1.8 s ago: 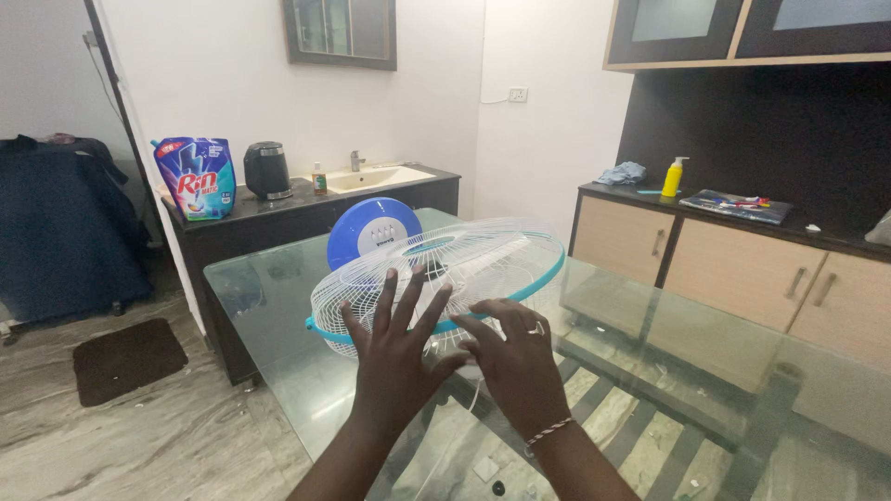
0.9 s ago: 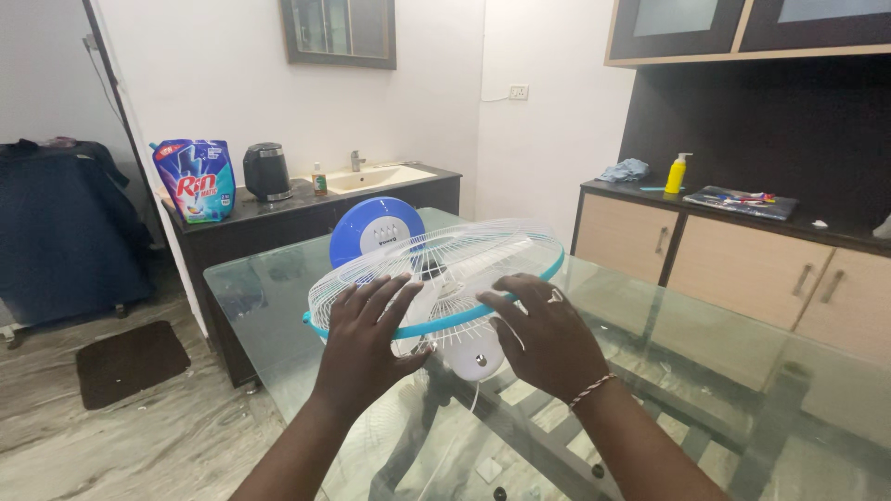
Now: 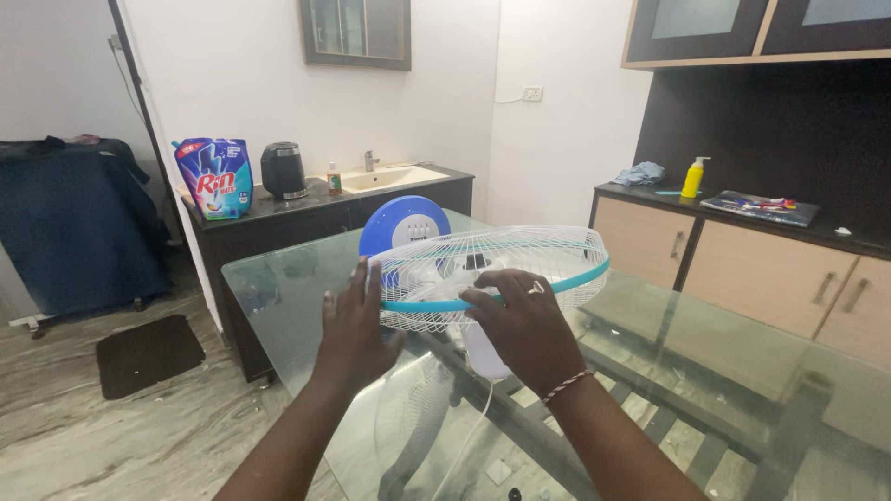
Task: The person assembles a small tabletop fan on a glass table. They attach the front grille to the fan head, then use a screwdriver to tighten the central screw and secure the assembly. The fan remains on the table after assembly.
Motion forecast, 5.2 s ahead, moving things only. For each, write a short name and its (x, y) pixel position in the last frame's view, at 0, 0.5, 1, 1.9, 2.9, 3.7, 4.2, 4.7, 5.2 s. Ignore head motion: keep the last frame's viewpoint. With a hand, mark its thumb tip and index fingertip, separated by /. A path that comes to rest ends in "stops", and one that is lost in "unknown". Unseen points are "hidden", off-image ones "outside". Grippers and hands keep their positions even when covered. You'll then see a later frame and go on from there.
blue and white table fan with wire grille: (471, 271) (462, 271) (468, 275) (469, 273) (473, 274) (459, 271) (452, 270) (455, 269) (441, 279)
left hand: (408, 335)/(378, 258) (454, 343)/(448, 260) (449, 339)/(448, 260) (447, 336)/(450, 259) (434, 346)/(435, 265) (391, 353)/(383, 275) (439, 358)/(442, 267) (430, 357)/(435, 272) (415, 383)/(408, 299)
right hand: (468, 317)/(466, 296) (487, 331)/(467, 300) (474, 314)/(475, 274) (499, 311)/(479, 267) (485, 345)/(492, 300) (487, 323)/(487, 305) (490, 332)/(485, 300) (512, 325)/(509, 300) (489, 208)/(519, 202)

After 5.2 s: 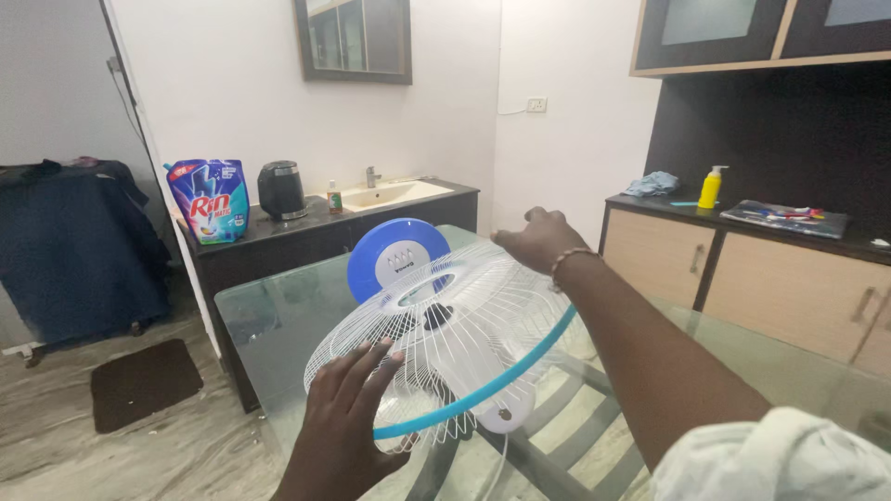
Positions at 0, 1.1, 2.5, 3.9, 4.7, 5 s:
blue and white table fan with wire grille: (440, 323) (418, 340) (412, 339) (430, 330) (430, 327) (426, 323)
left hand: (408, 452)/(399, 354) (317, 377)/(340, 391) (313, 341)/(304, 358) (419, 286)/(413, 283) (415, 286)/(409, 285) (413, 287)/(406, 288)
right hand: (495, 238)/(530, 228) (458, 257)/(493, 256) (452, 252)/(488, 254) (463, 244)/(486, 247) (466, 237)/(482, 247) (466, 229)/(469, 243)

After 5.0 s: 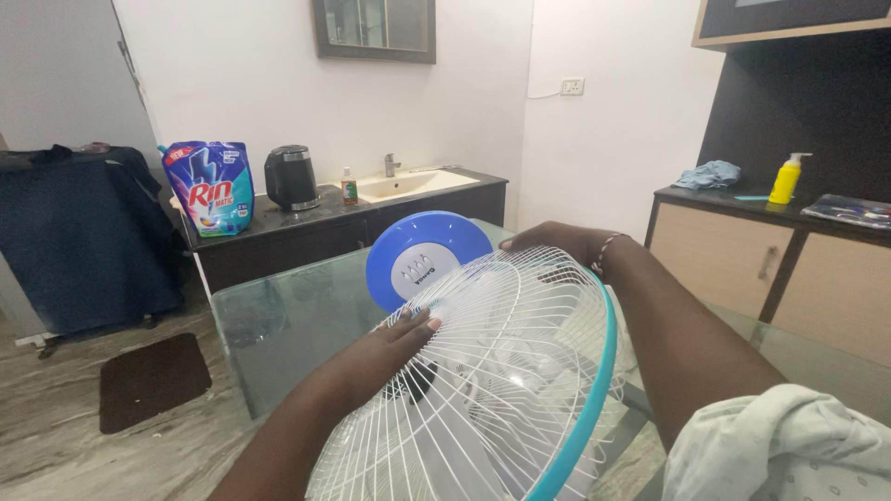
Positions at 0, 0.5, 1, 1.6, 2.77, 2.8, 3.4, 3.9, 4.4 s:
blue and white table fan with wire grille: (448, 369) (454, 367) (459, 375) (455, 377) (510, 376) (514, 378) (533, 394) (510, 414) (492, 426)
left hand: (432, 323)/(423, 317) (435, 323)/(430, 313) (450, 323)/(430, 313) (321, 397)/(347, 418) (349, 404)/(381, 410) (353, 402)/(387, 407) (345, 446)/(376, 435) outside/(422, 488) outside/(467, 495)
right hand: (504, 241)/(505, 258) (517, 228)/(515, 262) (480, 250)/(525, 239) (499, 285)/(518, 257) (606, 221)/(599, 230) (616, 218)/(608, 229) (617, 321)/(613, 310) (598, 389)/(607, 339) outside/(530, 397)

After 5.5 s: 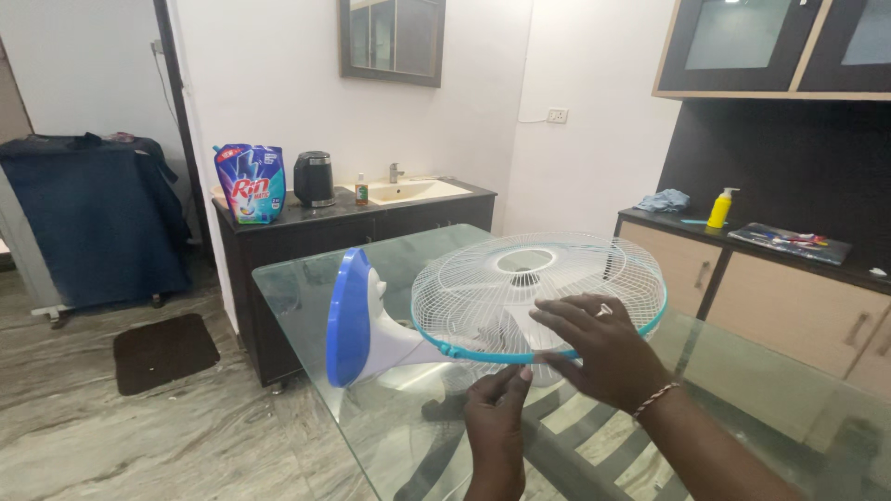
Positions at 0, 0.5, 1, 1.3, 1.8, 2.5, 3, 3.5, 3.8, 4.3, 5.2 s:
blue and white table fan with wire grille: (501, 306) (504, 309) (504, 309) (509, 309) (511, 307) (476, 288) (487, 283) (488, 279) (499, 281) (536, 310) (560, 332)
left hand: (527, 371)/(528, 367) (522, 346)/(498, 347) (528, 347)/(520, 347) (541, 352)/(519, 348) (490, 353)/(478, 354) (474, 321)/(432, 289) (471, 327)/(430, 280) (492, 303)/(484, 232) (492, 292)/(492, 236) (527, 325)/(532, 260) (553, 345)/(570, 285)
right hand: (542, 365)/(537, 313) (542, 345)/(540, 297) (554, 366)/(564, 332) (565, 372)/(578, 338) (591, 353)/(594, 329) (534, 373)/(536, 308) (493, 289)/(498, 233) (525, 268)/(497, 237) (524, 285)/(506, 237) (564, 324)/(553, 262) outside

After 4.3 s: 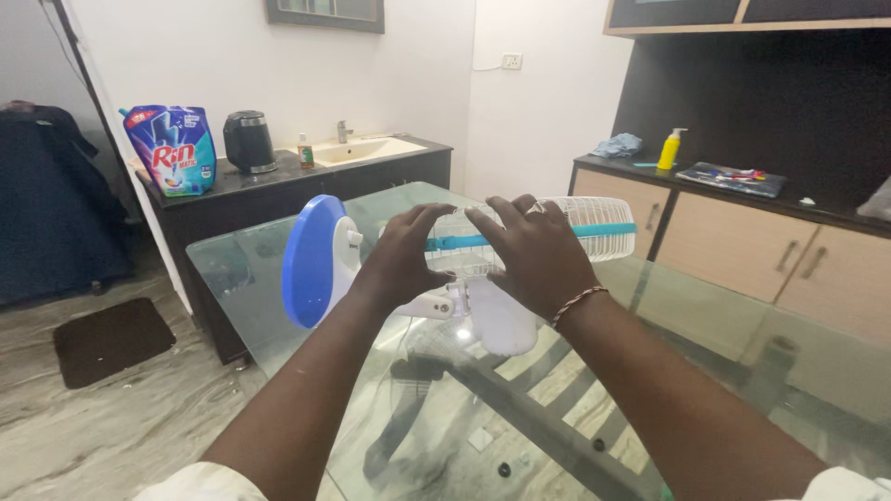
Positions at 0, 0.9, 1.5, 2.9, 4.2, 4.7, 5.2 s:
blue and white table fan with wire grille: (459, 264) (487, 285) (462, 268) (449, 257) stops
small green screwdriver: hidden (653, 494) (485, 273) (440, 227) (416, 249) stops
left hand: (453, 281)/(453, 210) (482, 299)/(494, 235) (431, 294)/(417, 236) (419, 263)/(401, 254) (400, 268)/(392, 262) stops
right hand: (489, 277)/(472, 211) (660, 499)/(642, 488) (487, 273)/(494, 258) (449, 229)/(445, 217) (426, 248)/(423, 242) (430, 250)/(420, 248) (418, 255)/(422, 251)

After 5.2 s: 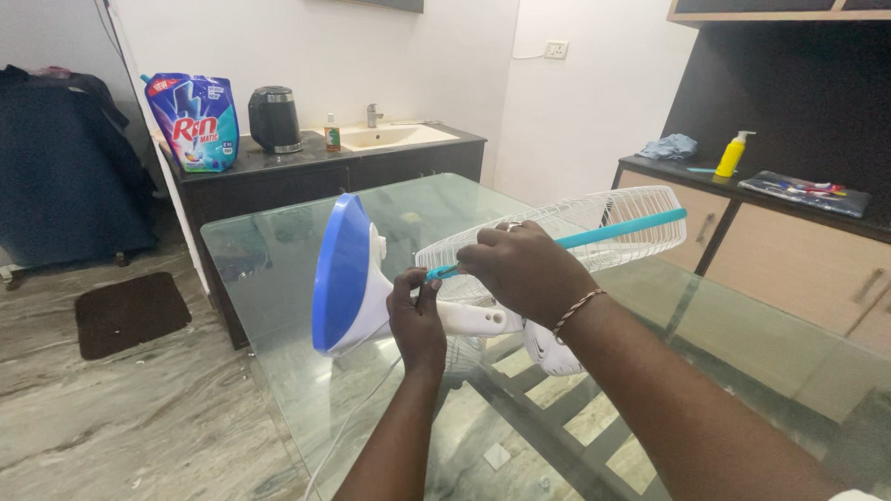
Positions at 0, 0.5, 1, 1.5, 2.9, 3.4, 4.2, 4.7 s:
right hand: (464, 271)/(469, 267) (464, 262)/(478, 267) (464, 267)/(478, 272) (462, 265)/(477, 270) (455, 262)/(477, 261) (464, 260)/(471, 248) (451, 258)/(471, 250) (462, 260)/(470, 254)

